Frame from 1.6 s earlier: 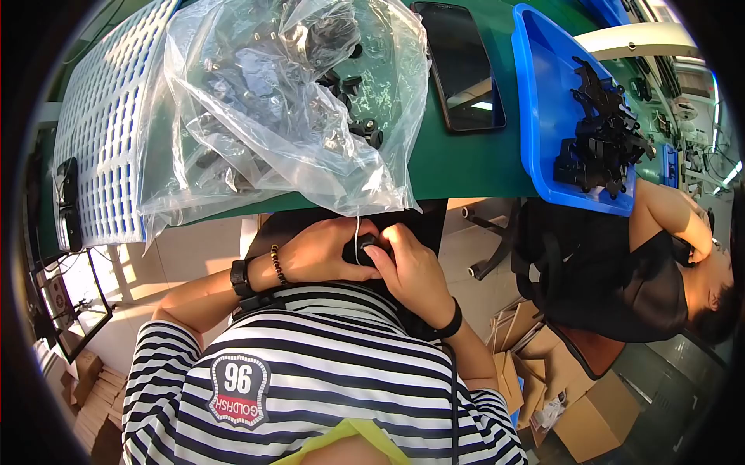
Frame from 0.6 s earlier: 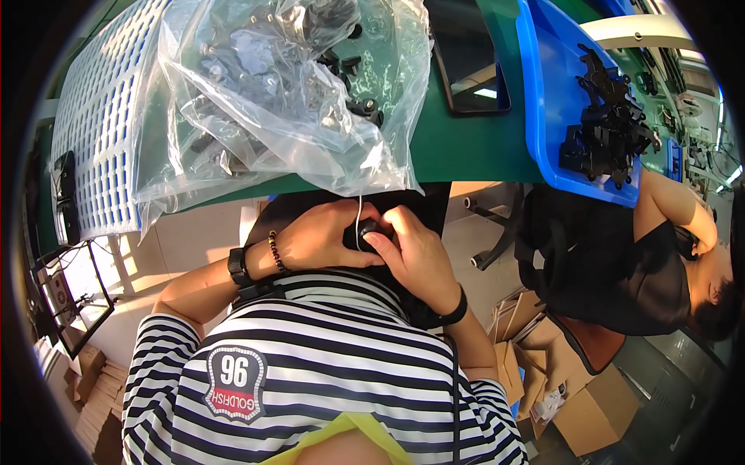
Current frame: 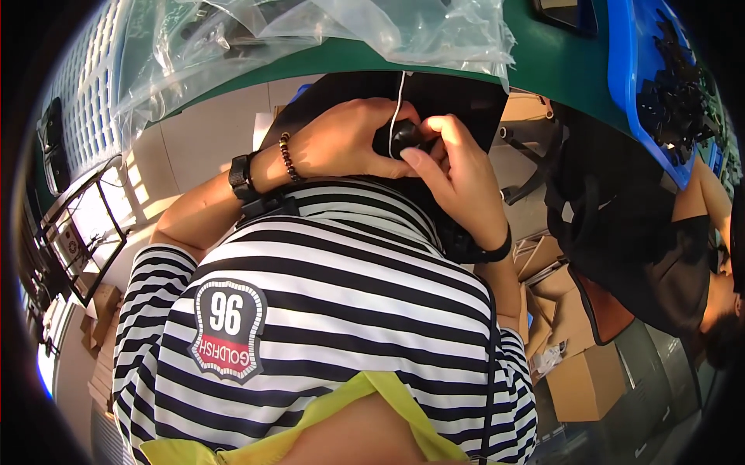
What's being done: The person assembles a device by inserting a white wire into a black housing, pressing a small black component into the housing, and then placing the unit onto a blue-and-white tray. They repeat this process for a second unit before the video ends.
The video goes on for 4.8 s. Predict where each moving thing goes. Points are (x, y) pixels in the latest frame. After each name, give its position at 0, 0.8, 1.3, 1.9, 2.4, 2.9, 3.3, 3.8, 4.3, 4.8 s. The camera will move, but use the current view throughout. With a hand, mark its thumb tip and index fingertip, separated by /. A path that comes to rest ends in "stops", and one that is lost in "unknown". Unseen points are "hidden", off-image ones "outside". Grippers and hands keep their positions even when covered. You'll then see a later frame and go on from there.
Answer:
black plastic housing with white wire: (398, 138) (400, 144) (397, 140) (398, 144) (399, 149) (395, 145) (396, 143) (399, 142) (397, 143) (406, 156)
left hand: (412, 172)/(415, 130) (409, 175)/(412, 127) (411, 173)/(409, 130) (408, 177)/(411, 129) (405, 176)/(410, 130) (402, 175)/(404, 128) (405, 171)/(406, 125) (405, 167)/(410, 125) (403, 167)/(408, 125) (395, 176)/(434, 113)
right hand: (412, 144)/(425, 126) (409, 157)/(422, 138) (407, 149)/(422, 128) (405, 149)/(421, 129) (409, 158)/(422, 136) (410, 164)/(417, 139) (409, 157)/(419, 133) (411, 152)/(421, 134) (406, 152)/(419, 134) (393, 153)/(405, 122)

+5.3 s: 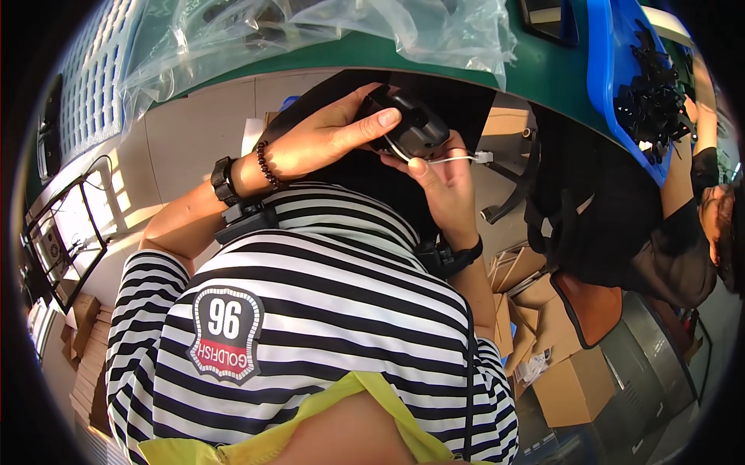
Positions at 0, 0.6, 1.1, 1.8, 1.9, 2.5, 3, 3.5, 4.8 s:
black plastic housing with white wire: (406, 122) (383, 133) (373, 154) (370, 164) (378, 167) stops
small black component: hidden hidden hidden (570, 23) (591, 144) (403, 176) (395, 169) hidden hidden
left hand: (397, 119)/(400, 97) (362, 139)/(382, 103) (375, 176)/(394, 133) (370, 179)/(383, 150) (374, 175)/(387, 146) (391, 165)/(385, 145) (382, 166)/(378, 154) (386, 169)/(379, 153) (392, 164)/(386, 155)
right hand: (414, 159)/(420, 129) (421, 182)/(427, 149) (535, 6)/outside (555, 33)/(567, 5) (562, 152)/(581, 116) (403, 185)/(404, 169) (388, 179)/(404, 168) (391, 186)/(408, 174) (393, 184)/(412, 174)

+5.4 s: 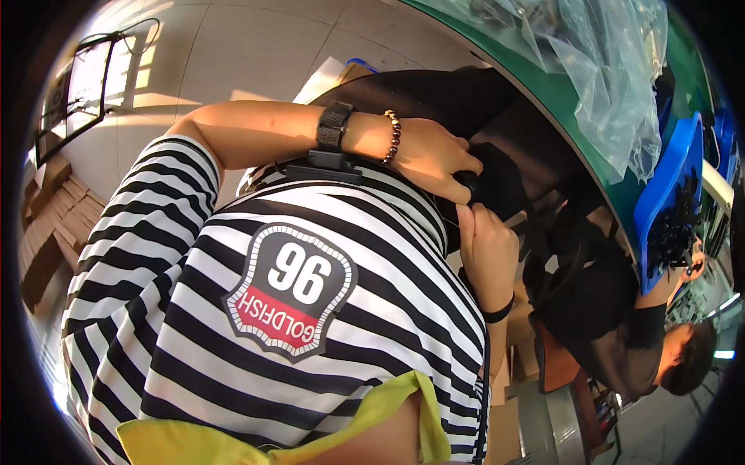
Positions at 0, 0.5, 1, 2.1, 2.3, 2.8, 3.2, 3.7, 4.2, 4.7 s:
black plastic housing with white wire: (463, 192) (466, 185) (477, 177) (472, 163) (470, 166) (438, 159) (453, 165) (462, 168) (454, 170) (453, 180)
left hand: (463, 195)/(467, 170) (469, 188)/(469, 163) (473, 184)/(472, 156) (475, 173)/(465, 148) (467, 175)/(458, 146) (448, 176)/(450, 145) (459, 176)/(458, 156) (458, 176)/(458, 153) (447, 185)/(458, 163) (443, 194)/(454, 171)
right hand: (459, 212)/(473, 215) (461, 202)/(478, 202) (466, 196)/(476, 199) (466, 179)/(474, 179) (472, 177)/(478, 175) (454, 166)/(458, 161) (469, 175)/(471, 169) (466, 177)/(474, 167) (456, 184)/(460, 174) (456, 197)/(457, 181)

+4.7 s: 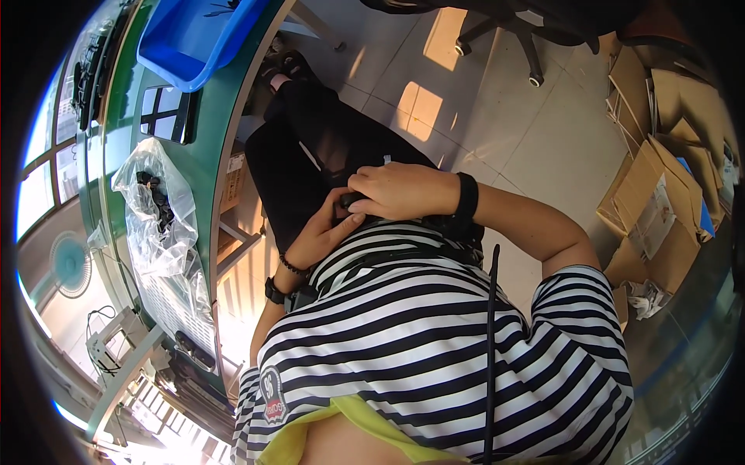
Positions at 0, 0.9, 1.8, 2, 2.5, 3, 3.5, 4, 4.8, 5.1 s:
left hand: (361, 217)/(359, 190) (351, 212)/(355, 191) (350, 210)/(350, 184) (351, 210)/(349, 184) (354, 210)/(353, 184) (350, 209)/(350, 183) (353, 213)/(354, 185) (345, 209)/(349, 182) (344, 203)/(353, 180) (343, 201)/(355, 179)
right hand: (355, 210)/(360, 194) (357, 203)/(351, 187) (346, 197)/(349, 182) (349, 198)/(352, 183) (354, 199)/(351, 182) (347, 199)/(346, 181) (354, 201)/(351, 183) (350, 200)/(344, 180) (351, 200)/(340, 185) (351, 195)/(347, 178)

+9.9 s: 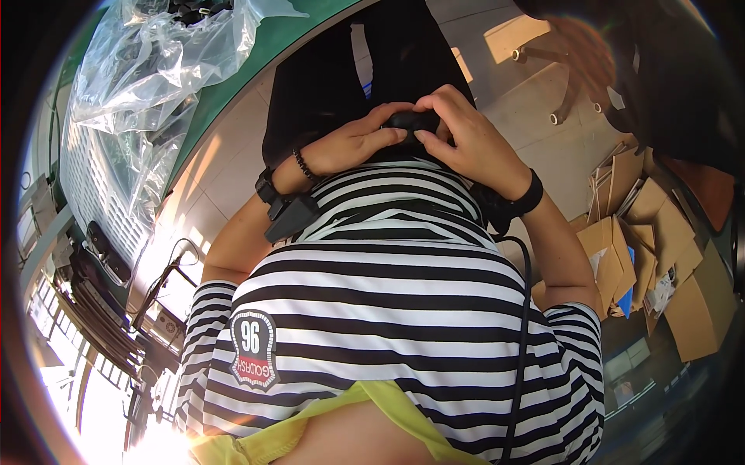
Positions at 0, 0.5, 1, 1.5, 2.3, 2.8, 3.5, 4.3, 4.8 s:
black plastic housing with white wire: hidden hidden hidden hidden (103, 235) (103, 235) (103, 235) (78, 202) (39, 260)
left hand: (401, 131)/(412, 107) (400, 133)/(411, 108) (402, 136)/(411, 110) (401, 133)/(414, 105) (390, 130)/(428, 105) (367, 76)/(395, 75) (366, 68)/(393, 66) (353, 72)/(380, 71) (338, 78)/(386, 87)

